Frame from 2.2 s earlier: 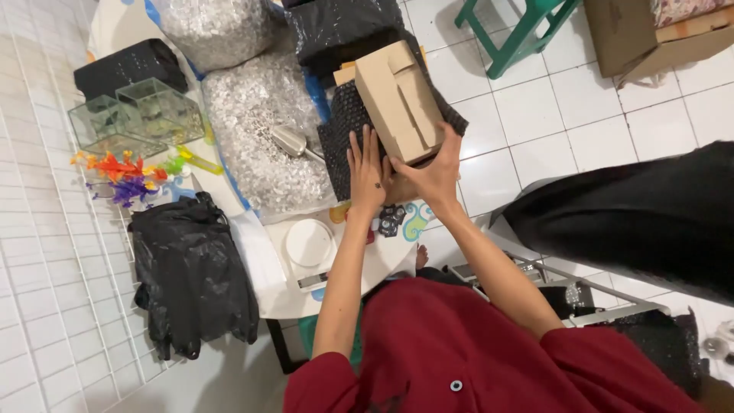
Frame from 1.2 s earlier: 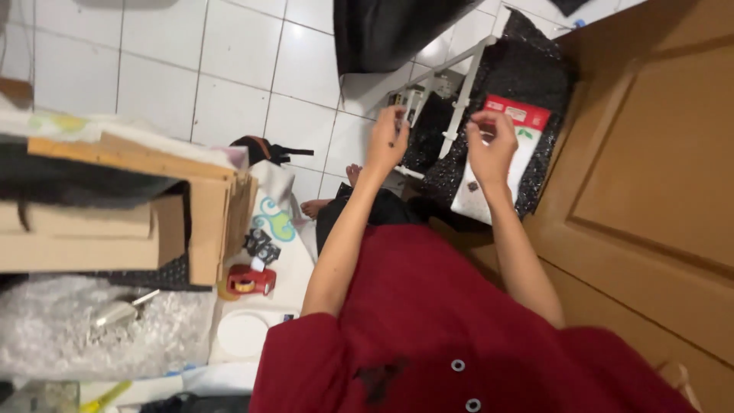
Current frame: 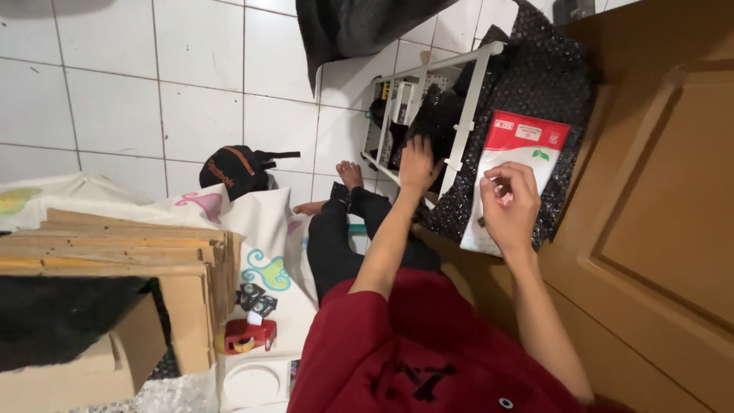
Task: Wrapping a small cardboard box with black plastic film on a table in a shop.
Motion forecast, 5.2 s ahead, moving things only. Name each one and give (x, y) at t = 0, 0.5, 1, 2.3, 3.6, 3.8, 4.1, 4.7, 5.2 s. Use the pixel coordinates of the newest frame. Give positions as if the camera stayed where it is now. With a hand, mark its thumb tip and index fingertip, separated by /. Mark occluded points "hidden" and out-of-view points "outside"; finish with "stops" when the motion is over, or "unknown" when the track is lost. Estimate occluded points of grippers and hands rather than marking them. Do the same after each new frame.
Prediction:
square black bubble wrap sheet: hidden hidden (384, 130) (318, 145) (298, 179) (288, 180) (296, 188) (309, 166) (459, 140)
small black bubble wrap piece: hidden hidden (381, 134) (294, 157) hidden hidden hidden (253, 213) (263, 211)
left hand: (443, 163)/(428, 139) (438, 144)/(433, 150) (360, 138)/(361, 129) (281, 171)/(286, 151) (271, 209)/(273, 183) (267, 210)/(273, 189) (262, 205)/(272, 190) (233, 227)/(247, 201) (230, 222)/(237, 211)
right hand: (486, 177)/(489, 175) (482, 181)/(486, 178) (409, 189)/(405, 180) (333, 188)/(341, 195) (271, 300)/(265, 226) (282, 249)/(284, 234) (305, 194)/(336, 159) (332, 158)/(338, 131) (473, 116)/(451, 122)

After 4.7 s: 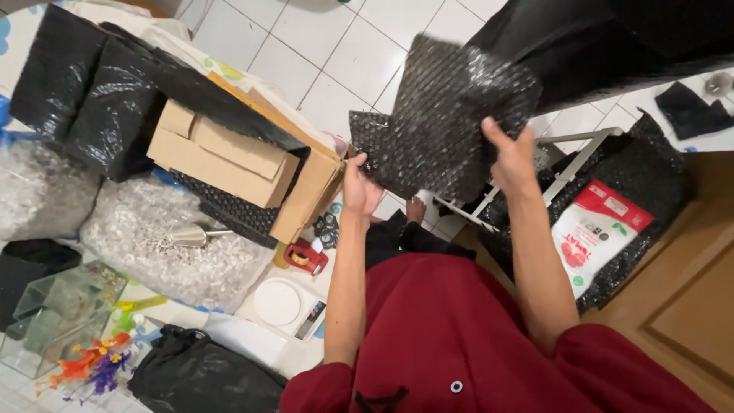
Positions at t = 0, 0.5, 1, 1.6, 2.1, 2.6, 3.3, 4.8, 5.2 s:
square black bubble wrap sheet: (459, 117) (565, 158) (514, 135) (473, 139) (497, 179) (510, 183) (511, 165) hidden hidden
small black bubble wrap piece: (381, 149) (395, 145) (406, 91) (389, 117) (394, 124) (392, 123) (395, 132) (360, 130) (348, 97)
left hand: (364, 149)/(381, 140) (371, 140)/(377, 137) (374, 105)/(378, 115) (375, 114)/(379, 105) (376, 120)/(373, 116) (363, 111)/(372, 107) (362, 131)/(373, 126) (340, 141)/(341, 131) (286, 185)/(284, 177)
right hand: (482, 115)/(491, 104) (585, 143)/(565, 142) (553, 115)/(555, 109) (498, 130)/(498, 132) (496, 176)/(492, 180) (507, 209)/(512, 220) (496, 162)/(526, 169) (384, 108)/(370, 111) (355, 79)/(351, 58)

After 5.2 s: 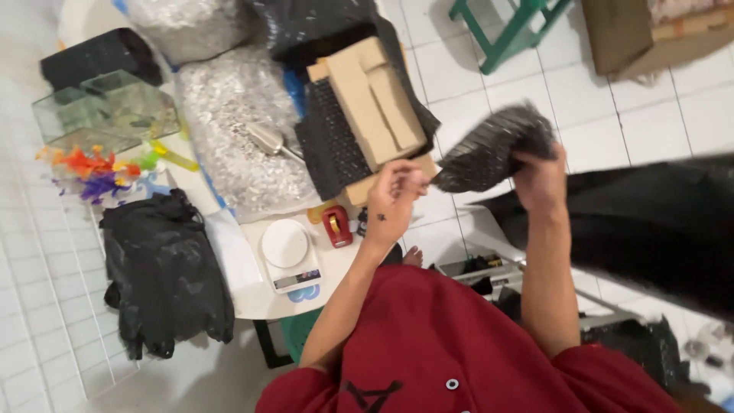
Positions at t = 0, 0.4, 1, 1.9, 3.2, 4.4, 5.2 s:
small cardboard box: (374, 103) (374, 103) (373, 100) (395, 80) (608, 31) (400, 98) (369, 119)
large black bubble wrap sheet: (338, 138) (338, 138) (331, 126) (354, 127) (423, 28) (354, 125) (333, 145)
small black bubble wrap piece: (495, 149) (484, 148) (413, 88) (457, 99) (675, 93) (441, 142) (412, 161)
left hand: (419, 174)/(415, 166) (349, 155)/(353, 156) (348, 173)/(339, 180) (347, 172)/(327, 188) outside (368, 158)/(353, 138) (313, 185)/(315, 214)
right hand: (514, 142)/(523, 125) (503, 92)/(511, 125) (351, 82)/(372, 47) (387, 84)/(406, 21) (616, 57)/outside (381, 109)/(421, 50) (353, 137)/(373, 64)

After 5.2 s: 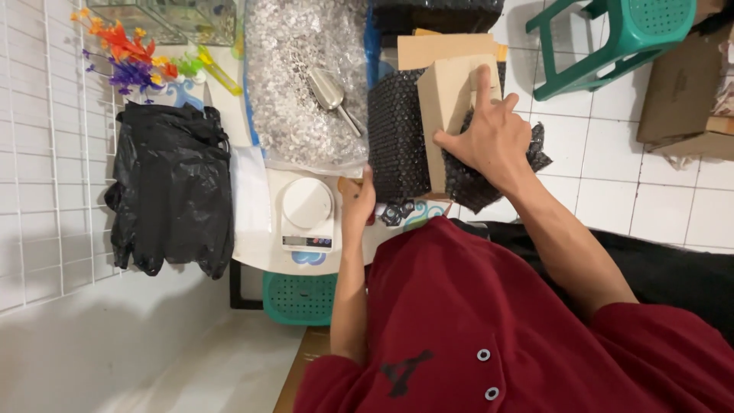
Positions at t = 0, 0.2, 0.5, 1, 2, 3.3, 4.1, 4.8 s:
large black bubble wrap sheet: (411, 132) (411, 132) (407, 137) (413, 137) (489, 97) (517, 106) stops
small black bubble wrap piece: (484, 178) (481, 174) (476, 171) (475, 174) (512, 155) (480, 144) (475, 144) (509, 175)
small black bubble wrap piece: hidden hidden hidden hidden (521, 165) (569, 58) (519, 209) (555, 209)
left hand: (368, 162)/(359, 192) (368, 176)/(352, 190) (369, 183)/(368, 175) (371, 178)/(371, 167) (491, 158)/(468, 124) (473, 161)/(445, 143) (472, 162)/(437, 137) (491, 105)/(458, 53)
right hand: (433, 132)/(487, 66) (430, 128)/(485, 63) (427, 129)/(482, 66) (418, 126)/(481, 66) (480, 97)/(490, 76) (640, 34)/(635, 29) (497, 174)/(502, 171) (546, 175)/(542, 182)

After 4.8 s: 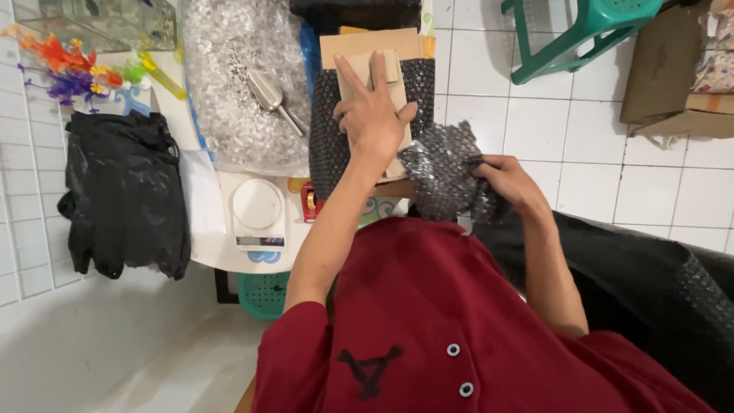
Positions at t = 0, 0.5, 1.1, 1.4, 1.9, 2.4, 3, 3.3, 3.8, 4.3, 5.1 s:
small black bubble wrap piece: (442, 172) (439, 178) (391, 196) (387, 192) (391, 195) (384, 204) (386, 205) (386, 204) (386, 206) (384, 205) (367, 193)
small black bubble wrap piece: (486, 204) (482, 211) (449, 226) (446, 227) (451, 238) (443, 244) (443, 245) (443, 245) (442, 246) (441, 242) (437, 223)
left hand: (414, 103)/(374, 52) (404, 81)/(360, 40) (403, 68)/(360, 31) (403, 66)/(361, 31) (403, 68)/(361, 32) (409, 88)/(363, 46) (414, 98)/(366, 47) (411, 97)/(366, 48) (412, 100)/(368, 50) (418, 102)/(367, 53) (407, 137)/(391, 121)
right hand: (478, 171)/(473, 178) (470, 181)/(465, 183) (423, 195)/(416, 196) (421, 193)/(424, 195) (417, 199)/(426, 190) (406, 206)/(412, 217) (410, 206)/(417, 217) (412, 205)/(417, 215) (410, 208)/(413, 206) (410, 207)/(411, 216) (423, 175)/(417, 188)

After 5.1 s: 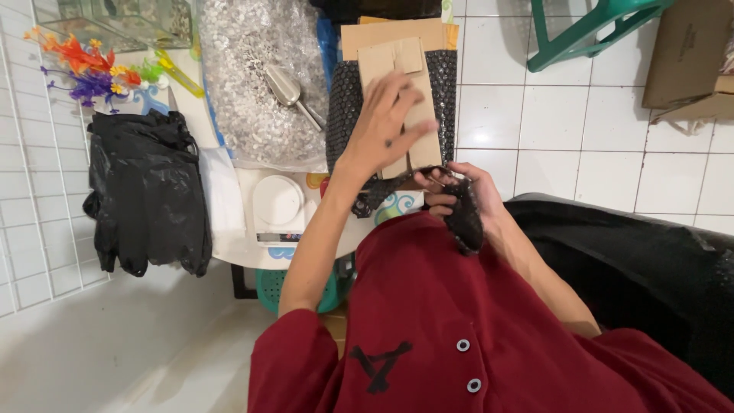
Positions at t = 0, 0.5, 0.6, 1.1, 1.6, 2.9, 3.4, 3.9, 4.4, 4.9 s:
small cardboard box: (400, 107) (400, 107) (400, 107) (400, 107) (400, 107) (399, 92) (397, 95) (400, 104) (408, 95) (405, 89)
small black bubble wrap piece: (392, 184) (405, 177) (405, 174) (402, 168) (393, 178) hidden hidden hidden hidden hidden
small black bubble wrap piece: (463, 213) (459, 216) (461, 215) (465, 204) (472, 173) outside outside outside (382, 15) (382, 21)
left hand: (435, 124)/(417, 109) (385, 189)/(378, 182) (387, 186)/(379, 181) (382, 165)/(377, 166) (355, 143)/(357, 144) (432, 77)/(367, 49) (429, 90)/(373, 72) (438, 113)/(387, 108) (446, 103)/(396, 102) (437, 95)/(390, 87)
right hand: (448, 164)/(443, 178) (437, 179)/(423, 165) (436, 175)/(425, 169) (426, 158)/(440, 175) (491, 120)/(486, 101) outside outside outside outside (392, 0)/outside

